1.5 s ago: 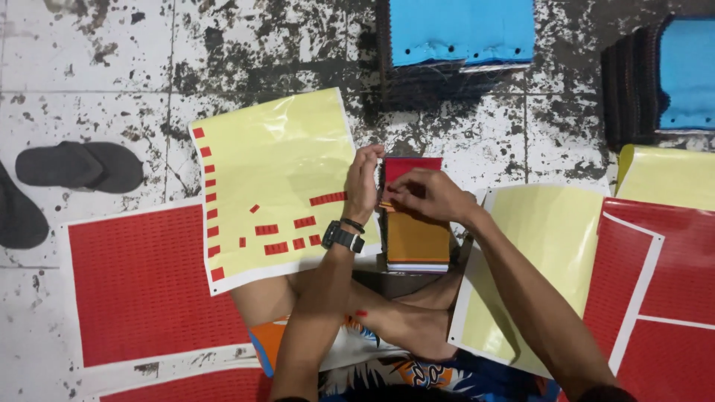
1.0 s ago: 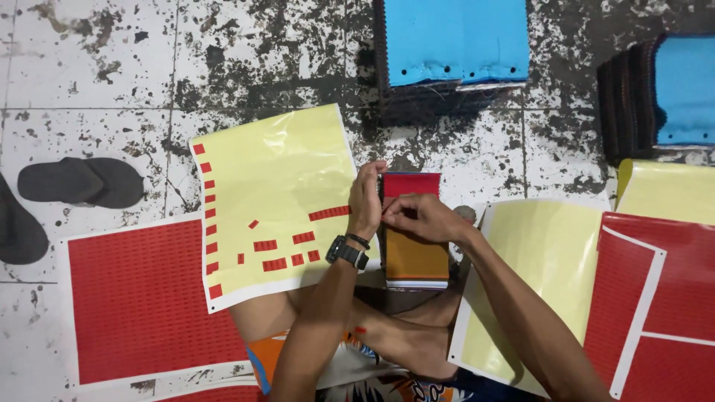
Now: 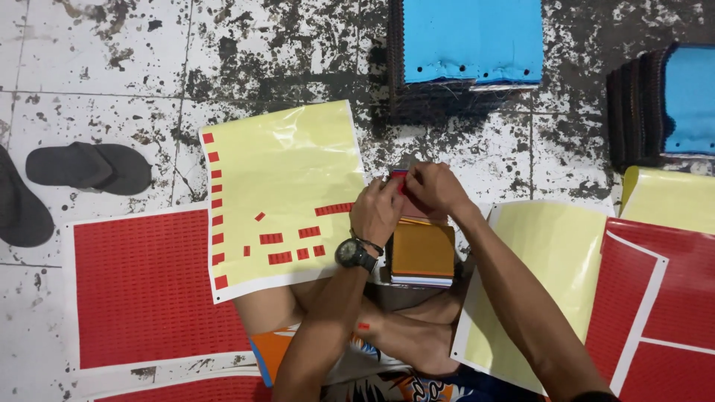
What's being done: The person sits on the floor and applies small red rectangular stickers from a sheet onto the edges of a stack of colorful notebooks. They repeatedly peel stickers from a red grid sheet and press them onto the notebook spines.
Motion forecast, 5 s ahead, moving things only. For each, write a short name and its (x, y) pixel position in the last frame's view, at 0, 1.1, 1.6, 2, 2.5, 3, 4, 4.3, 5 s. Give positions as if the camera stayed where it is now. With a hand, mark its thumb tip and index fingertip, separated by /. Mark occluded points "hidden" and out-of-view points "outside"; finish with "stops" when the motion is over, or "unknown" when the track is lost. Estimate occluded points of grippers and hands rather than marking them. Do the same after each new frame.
multicolored fabric swatch book: (421, 229) (420, 228) (421, 227) (421, 231) (422, 228) (423, 230) (436, 234) stops
left hand: (395, 194)/(399, 183) (390, 189)/(401, 185) (386, 179)/(397, 181) (382, 175)/(386, 165) (402, 201)/(406, 189) (417, 221)/(406, 190) (605, 293)/(623, 255) (596, 314)/(604, 269) (579, 308)/(599, 271)
right hand: (405, 181)/(413, 185) (421, 224)/(416, 188) (419, 188)/(416, 170) (430, 198)/(428, 189) (426, 282)/(419, 266) (423, 284)/(419, 275) (594, 266)/(588, 251) (589, 269)/(596, 268) (571, 273)/(582, 269)

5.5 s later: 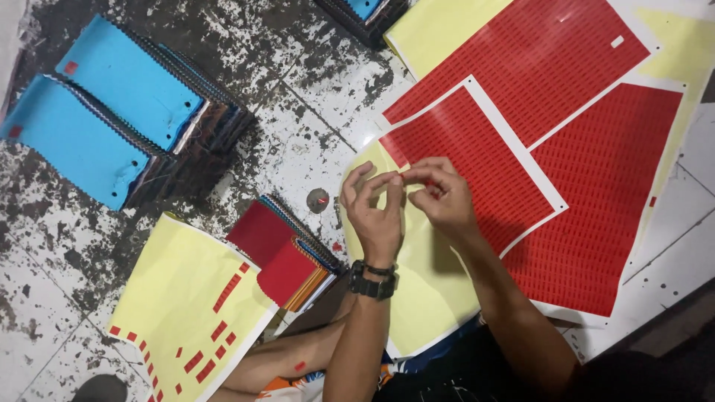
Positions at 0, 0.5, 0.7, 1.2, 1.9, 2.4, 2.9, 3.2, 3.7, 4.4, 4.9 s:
small red sticker: (400, 176) hidden hidden hidden (355, 138) (347, 138) (340, 138) (343, 140) (337, 138) hidden hidden
small red sticker: hidden (400, 161) (397, 160) (384, 157) (374, 156) (367, 156) (369, 153) (370, 152) (374, 164) hidden hidden
small red sticker: hidden hidden hidden hidden (397, 150) (396, 151) (391, 158) (392, 160) (394, 181) hidden hidden
left hand: (398, 179)/(397, 175) (399, 187)/(384, 145) (397, 190)/(372, 143) (389, 170)/(351, 138) (385, 160)/(334, 137) (391, 170)/(341, 137) (395, 183)/(360, 135) (396, 175)/(343, 145) (391, 180)/(343, 144) (381, 168)/(343, 131) (394, 179)/(352, 134)
right hand: (415, 194)/(406, 174) (401, 173)/(407, 161) (405, 174)/(407, 162) (402, 164)/(411, 153) (410, 154)/(409, 147) (397, 162)/(403, 153) (393, 164)/(398, 160) (405, 181)/(402, 161) (421, 145)/(418, 146) (383, 147)/(392, 141) (393, 152)/(395, 148)

